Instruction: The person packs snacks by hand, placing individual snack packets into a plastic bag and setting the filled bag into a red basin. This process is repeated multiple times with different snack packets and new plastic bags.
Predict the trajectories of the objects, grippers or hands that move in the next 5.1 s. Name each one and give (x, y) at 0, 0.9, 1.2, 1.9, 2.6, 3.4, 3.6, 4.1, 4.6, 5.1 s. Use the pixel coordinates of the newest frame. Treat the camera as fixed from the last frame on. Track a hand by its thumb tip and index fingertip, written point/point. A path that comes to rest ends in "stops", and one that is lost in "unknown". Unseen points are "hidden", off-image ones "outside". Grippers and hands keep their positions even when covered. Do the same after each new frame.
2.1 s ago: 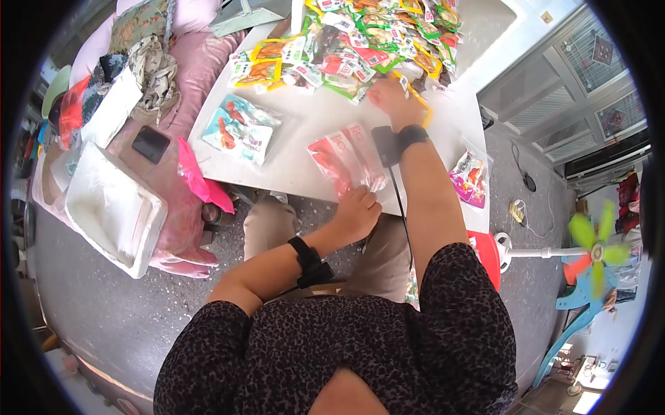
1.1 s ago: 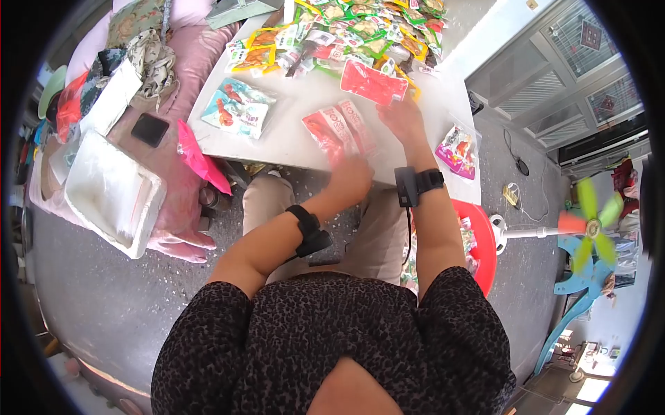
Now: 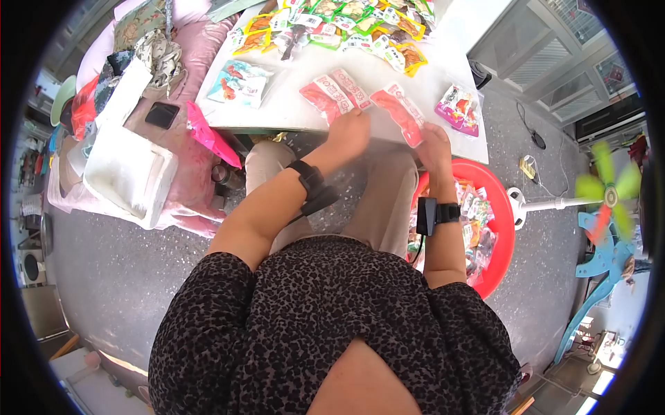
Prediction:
clear zip bag with red snack packets: (336, 96) (339, 101) (337, 99) (341, 101) (345, 134) (431, 203) (470, 212) (475, 273) (470, 274) hidden
red snack packet: (400, 112) (357, 104) (343, 95) (345, 96) (355, 148) (436, 212) (471, 219) (472, 275) hidden hidden
left hand: (366, 126)/(363, 126) (378, 130)/(378, 124) (376, 128)/(376, 122) (355, 141)/(364, 128) (347, 81)/(357, 85) (421, 169)/(426, 172) (398, 165)/(402, 166) (339, 179)/(338, 179) (324, 176)/(323, 177) (289, 161)/(290, 159)
right hand: (423, 130)/(425, 125) (391, 125)/(390, 120) (379, 123)/(383, 112) (404, 130)/(406, 126) (393, 109)/(390, 91) (454, 206)/(454, 199) (487, 224)/(490, 225) (486, 277)/(486, 280) (454, 248)/(456, 246) (429, 168)/(432, 161)

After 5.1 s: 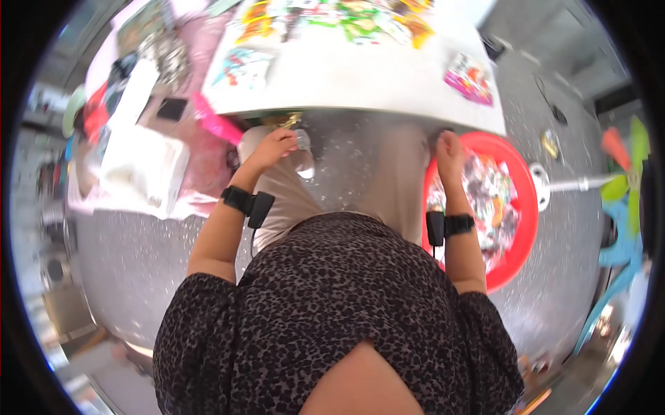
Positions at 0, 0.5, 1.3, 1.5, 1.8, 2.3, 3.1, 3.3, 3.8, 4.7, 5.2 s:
clear zip bag: hidden hidden hidden hidden hidden (144, 131) (321, 105) (328, 101) (290, 89) (300, 61) (308, 54)
left hand: (295, 139)/(296, 138) (172, 141)/(168, 138) (162, 165)/(158, 165) (161, 165)/(157, 164) (163, 167)/(160, 167) (139, 139)/(144, 139) (309, 96)/(308, 97) (326, 106)/(319, 101) (331, 113)/(324, 107) (310, 91)/(307, 89) (321, 75)/(317, 74)
right hand: (440, 140)/(444, 132) (389, 137)/(390, 126) (388, 137)/(389, 130) (388, 137)/(389, 129) (389, 138)/(389, 129) (390, 135)/(390, 126) (333, 95)/(330, 101) (336, 92)/(334, 97) (329, 100)/(327, 101) (328, 82)/(326, 82) (336, 71)/(338, 75)

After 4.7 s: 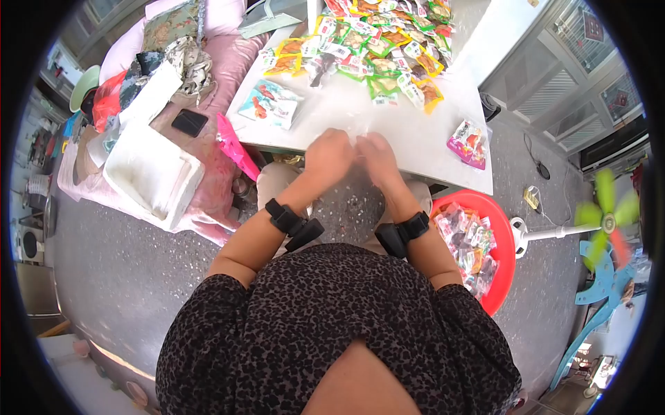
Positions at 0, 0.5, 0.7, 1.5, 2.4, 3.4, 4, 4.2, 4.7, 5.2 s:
clear zip bag: (341, 116) (341, 107) (342, 116) (332, 105) (349, 122) (361, 128) (363, 131) (359, 123) (351, 115) (350, 115)
yellow snack packet: (423, 93) (423, 93) (423, 93) (417, 90) (412, 150) (372, 145) (364, 133) (360, 124) (352, 116) (351, 116)
yellow snack packet: (425, 59) (425, 59) (425, 59) (425, 59) (425, 59) (425, 59) (425, 59) (425, 59) (425, 59) (416, 90)
left hand: (346, 146)/(343, 144) (351, 130)/(347, 128) (360, 138)/(356, 138) (359, 126)/(355, 126) (382, 143)/(379, 143) (386, 154)/(383, 154) (387, 154)/(382, 154) (383, 146)/(378, 145) (369, 139)/(365, 139) (367, 143)/(364, 143)
right hand: (361, 140)/(358, 140) (361, 127)/(361, 130) (383, 122)/(385, 121) (430, 96)/(430, 94) (433, 160)/(428, 152) (400, 157)/(396, 159) (384, 160)/(383, 160) (380, 147)/(379, 139) (404, 117)/(408, 108) (415, 103)/(419, 96)

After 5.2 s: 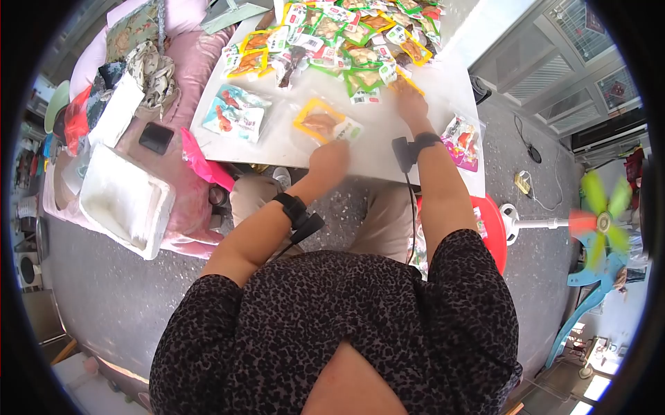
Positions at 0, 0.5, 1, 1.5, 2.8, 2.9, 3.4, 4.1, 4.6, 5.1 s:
clear zip bag: (324, 121) (325, 123) (325, 132) (324, 132) (324, 135) (327, 137) (326, 141) (321, 131) stops
yellow snack packet: (325, 122) (326, 124) (325, 133) (324, 133) (323, 135) (324, 137) (323, 129) stops
yellow snack packet: (401, 81) (405, 108) (382, 142) (395, 128) (385, 158) (380, 157) (329, 147) (319, 134) (321, 126) (317, 131)
left hand: (345, 153)/(342, 152) (345, 150)/(342, 150) (356, 153)/(353, 152) (351, 152)/(348, 152) (362, 157)/(359, 152) (366, 159)/(364, 152) (357, 155)/(352, 155) (347, 163)/(344, 162) stops
right hand: (400, 98)/(404, 89) (415, 122)/(413, 118) (379, 158)/(379, 153) (392, 149)/(396, 144) (400, 164)/(398, 156) (388, 164)/(386, 154) (365, 156)/(362, 152) (415, 85)/(416, 84) (400, 49)/(407, 41) (418, 57)/(412, 50)

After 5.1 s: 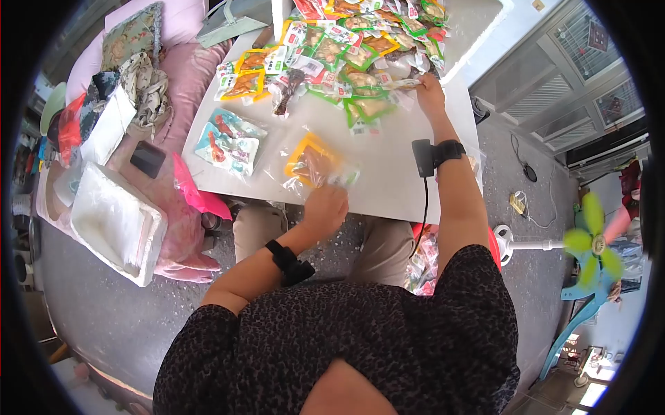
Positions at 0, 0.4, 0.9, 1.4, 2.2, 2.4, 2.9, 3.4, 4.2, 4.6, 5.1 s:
clear zip bag: (319, 166) (318, 164) (319, 168) (310, 173) (311, 173) (311, 176) (309, 172) (306, 178) (299, 176) (315, 197) (376, 244)
yellow snack packet: (319, 161) (319, 167) (317, 173) (303, 186) (299, 185) (298, 185) (298, 184) (293, 191) (285, 191) hidden hidden
yellow snack packet: (407, 83) (395, 177) (396, 209) (376, 198) (347, 190) (344, 200) (333, 179) (324, 185) (311, 182) hidden hidden
left hand: (344, 201)/(342, 201) (344, 196)/(341, 196) (346, 195)/(344, 193) (354, 201)/(349, 198) (350, 209)/(349, 199) (347, 211)/(348, 201) (350, 217)/(346, 214) (346, 215)/(343, 214) (322, 226)/(329, 208) (325, 198)/(333, 185) (384, 251)/(387, 247)
right hand: (422, 85)/(417, 77) (409, 172)/(416, 168) (413, 194)/(416, 195) (383, 186)/(386, 181) (370, 187)/(369, 176) (359, 224)/(359, 213) (357, 200)/(354, 190) (344, 185)/(338, 182) (373, 191)/(370, 186) (396, 197)/(404, 174) (406, 268)/(407, 245)

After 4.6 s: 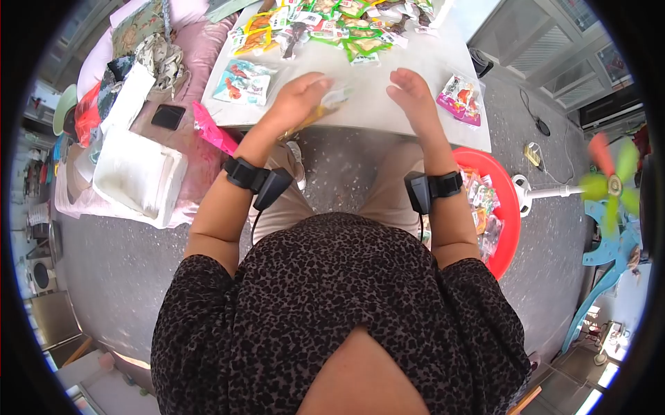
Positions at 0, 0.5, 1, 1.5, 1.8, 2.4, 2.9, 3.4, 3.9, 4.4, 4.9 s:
clear zip bag: (320, 106) (378, 137) (456, 191) (468, 221) (469, 213) (473, 196) hidden hidden hidden hidden hidden
clear zip bag: hidden hidden hidden hidden hidden hidden hidden hidden hidden (158, 177) (144, 151)
left hand: (324, 88)/(332, 82) (379, 119)/(384, 122) (368, 139)/(373, 139) (311, 161)/(312, 161) (309, 162)/(310, 162) (305, 165)/(305, 164) (303, 164)/(304, 163) (205, 138)/(202, 132) (155, 179)/(146, 178) (151, 177)/(149, 179) (135, 162)/(135, 165)
right hand: (388, 88)/(394, 73) (404, 137)/(402, 120) (478, 193)/(478, 193) (482, 221)/(483, 226) (474, 218)/(472, 222) (509, 192)/(508, 191) (459, 161)/(459, 160) (391, 148)/(396, 139) (386, 149)/(389, 142) stops

